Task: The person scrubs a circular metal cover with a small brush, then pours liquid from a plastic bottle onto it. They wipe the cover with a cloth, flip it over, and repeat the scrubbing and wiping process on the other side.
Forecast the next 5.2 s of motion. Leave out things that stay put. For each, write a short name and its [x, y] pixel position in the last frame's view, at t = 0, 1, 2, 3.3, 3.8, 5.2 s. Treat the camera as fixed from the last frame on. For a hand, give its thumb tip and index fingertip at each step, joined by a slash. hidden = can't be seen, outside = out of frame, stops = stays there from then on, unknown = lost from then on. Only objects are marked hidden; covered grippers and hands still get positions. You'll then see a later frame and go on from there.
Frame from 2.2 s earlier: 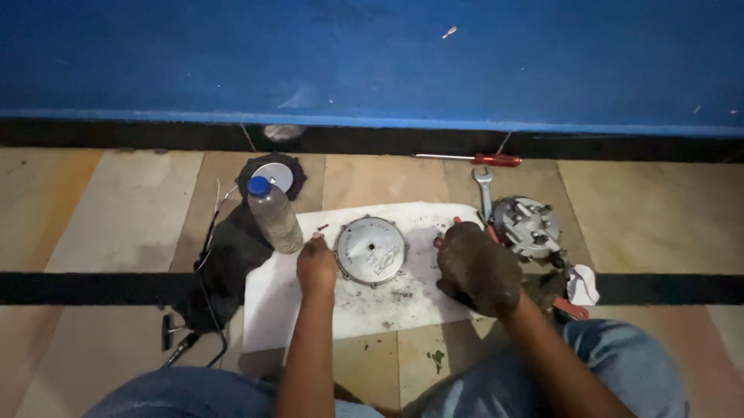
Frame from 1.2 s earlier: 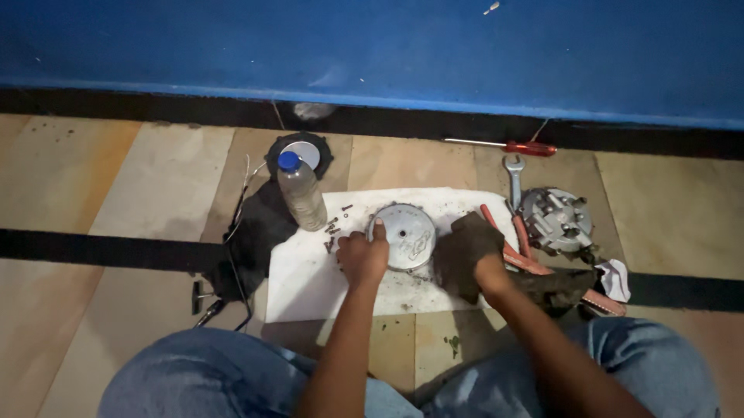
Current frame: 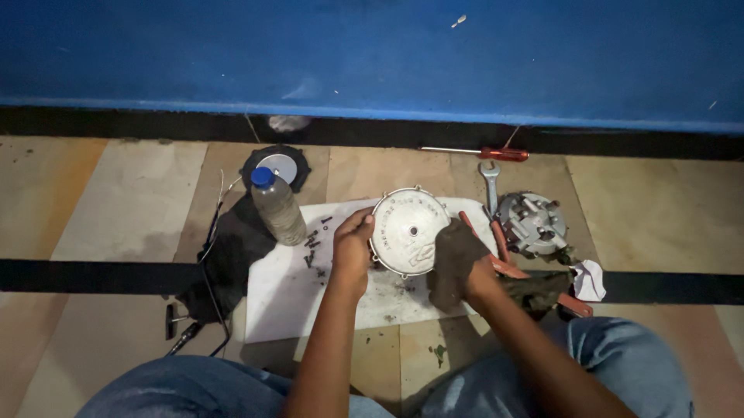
round silver metal cover: [410, 231] [356, 222] [401, 229] [422, 235] [410, 214] [388, 195]
dark brown wiping cloth: [456, 261] [477, 239] [454, 253] [453, 258] [463, 260] [476, 251]
left hand: [372, 217]/[382, 210] [339, 220]/[340, 210] [357, 216]/[368, 212] [377, 216]/[386, 212] [361, 202]/[378, 199] [348, 218]/[353, 204]
right hand: [449, 245]/[441, 235] [502, 217]/[481, 223] [441, 256]/[441, 244] [475, 241]/[461, 236] [441, 262]/[445, 238] [460, 267]/[459, 255]

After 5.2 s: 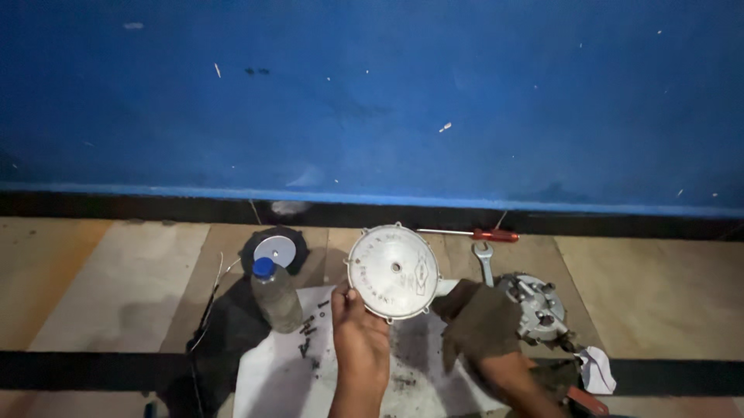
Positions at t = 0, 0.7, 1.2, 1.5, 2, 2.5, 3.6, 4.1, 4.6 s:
round silver metal cover: [394, 272] [440, 273] [446, 273] [446, 271] [469, 281] [431, 260] [446, 275] [447, 330] [423, 324]
dark brown wiping cloth: [479, 322] [465, 319] [479, 321] [483, 324] [493, 321] [512, 317] [487, 336] [504, 330] [479, 326]
left hand: [352, 292]/[356, 276] [415, 316]/[414, 304] [419, 315]/[418, 295] [417, 311]/[416, 293] [447, 321]/[445, 302] [406, 298]/[403, 280] [462, 326]/[449, 301] [408, 288]/[425, 292] [385, 288]/[400, 286]
right hand: [464, 339]/[461, 325] [474, 332]/[472, 322] [475, 303]/[476, 288] [465, 347]/[454, 320] [504, 279]/[480, 289] [498, 298]/[484, 294] [475, 332]/[469, 325] [487, 326]/[487, 302] [473, 344]/[474, 323]

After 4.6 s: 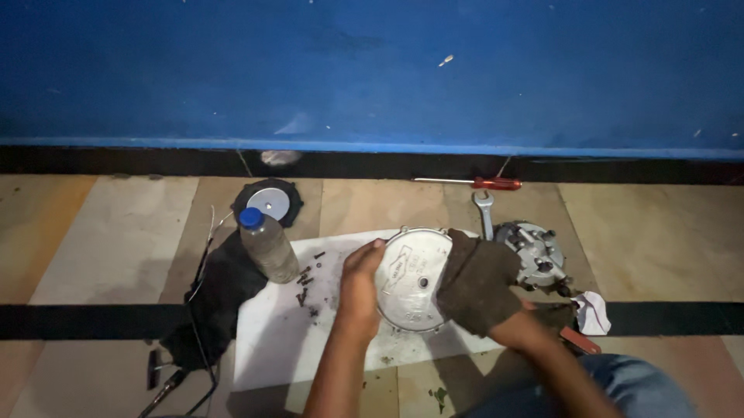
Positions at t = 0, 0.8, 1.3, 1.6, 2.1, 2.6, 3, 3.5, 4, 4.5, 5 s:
round silver metal cover: [418, 280] [427, 289] [442, 285] [422, 260] [429, 254] [433, 254] [434, 254] [436, 253] [394, 231] [392, 241] [417, 250]
dark brown wiping cloth: [477, 282] [501, 302] [495, 283] [510, 284] [471, 290] [471, 295] [486, 278] [476, 283] [511, 275] [469, 300] [476, 293]
left hand: [379, 244]/[395, 243] [388, 243]/[407, 244] [403, 247]/[418, 248] [366, 242]/[379, 234] [382, 256]/[401, 246] [386, 255]/[403, 244] [382, 253]/[401, 242] [384, 255]/[402, 242] [340, 240]/[361, 229] [338, 251]/[356, 233] [360, 257]/[376, 238]
right hand: [469, 299]/[471, 278] [475, 295]/[479, 270] [467, 288]/[483, 254] [485, 286]/[497, 253] [445, 295]/[467, 256] [449, 301]/[459, 269] [473, 280]/[480, 250] [460, 289]/[465, 259] [468, 305]/[490, 271] [432, 311]/[446, 288] [453, 296]/[463, 279]

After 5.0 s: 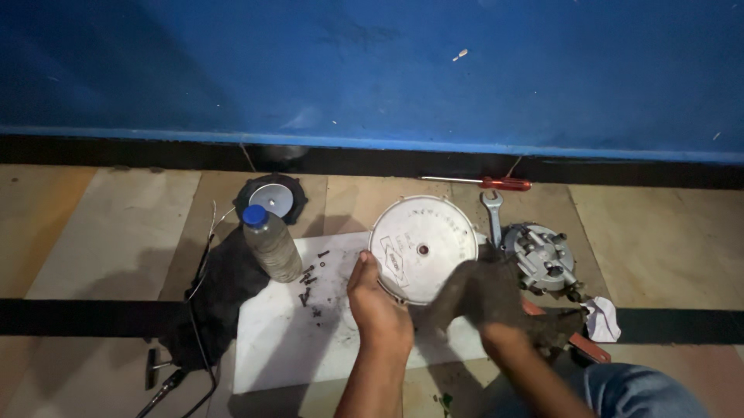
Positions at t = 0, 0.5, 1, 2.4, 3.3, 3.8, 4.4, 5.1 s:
round silver metal cover: [423, 250] [418, 259] [399, 258] [408, 255] [465, 288] [443, 263] [435, 267] [421, 327]
dark brown wiping cloth: [481, 295] [498, 291] [504, 290] [435, 319] [503, 275] [473, 290] [465, 291] [509, 312]
left hand: [364, 256]/[380, 236] [367, 243]/[385, 246] [351, 247]/[370, 255] [370, 251]/[384, 269] [439, 259]/[440, 277] [428, 259]/[428, 277] [428, 264]/[426, 281] [414, 260]/[420, 277]
right hand: [458, 298]/[468, 280] [473, 308]/[470, 290] [467, 296]/[471, 289] [433, 309]/[440, 280] [493, 263]/[498, 245] [464, 272]/[460, 257] [450, 283]/[440, 268] [486, 304]/[465, 289]

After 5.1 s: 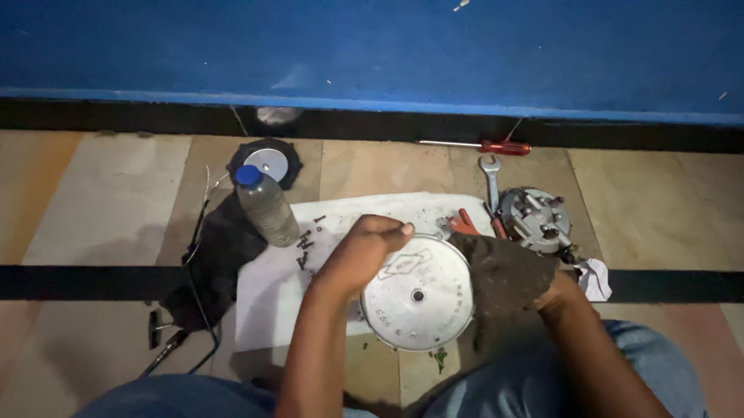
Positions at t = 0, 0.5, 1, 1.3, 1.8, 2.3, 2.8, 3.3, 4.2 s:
round silver metal cover: [417, 294] [413, 256] [421, 253] [416, 254] [442, 256] [438, 254] [416, 273] [412, 274] [414, 265]
dark brown wiping cloth: [505, 280] [493, 277] [475, 265] [494, 272] [499, 261] [496, 265] [501, 277] [501, 277] [518, 277]
left hand: [410, 228]/[416, 245] [382, 205]/[393, 221] [390, 214]/[393, 235] [379, 212]/[390, 222] [407, 213]/[408, 237] [401, 210]/[400, 236] [395, 218]/[391, 242] [392, 218]/[398, 235] [383, 208]/[385, 232]
right hand: [482, 272]/[462, 258] [470, 267]/[463, 255] [474, 270]/[473, 245] [484, 277]/[478, 250] [487, 280]/[477, 248] [489, 282]/[485, 246] [499, 297]/[466, 255] [476, 301]/[468, 273] [498, 313]/[488, 273]

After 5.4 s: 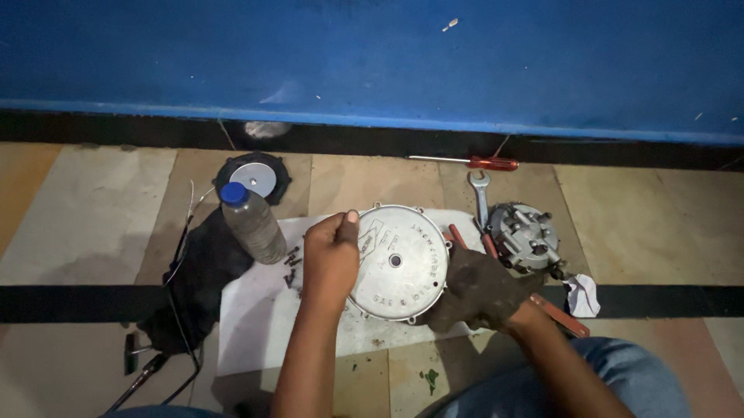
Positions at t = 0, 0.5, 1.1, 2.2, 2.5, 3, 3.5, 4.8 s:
round silver metal cover: [395, 261] [400, 263] [398, 261] [398, 254] [395, 250] [387, 246] [372, 248] [367, 265]
dark brown wiping cloth: [477, 290] [476, 291] [475, 288] [480, 286] [477, 280] [460, 290] [458, 282] [469, 263]
left hand: [354, 214]/[359, 237] [363, 215]/[364, 239] [361, 214]/[363, 234] [351, 213]/[358, 236] [344, 212]/[352, 236] [336, 216]/[347, 235] [327, 219]/[338, 238] [346, 251]/[332, 257]
right hand: [456, 294]/[439, 261] [460, 301]/[445, 277] [458, 286]/[448, 259] [475, 281]/[454, 279] [485, 266]/[457, 265] [460, 299]/[461, 294] [478, 323]/[489, 328] unknown

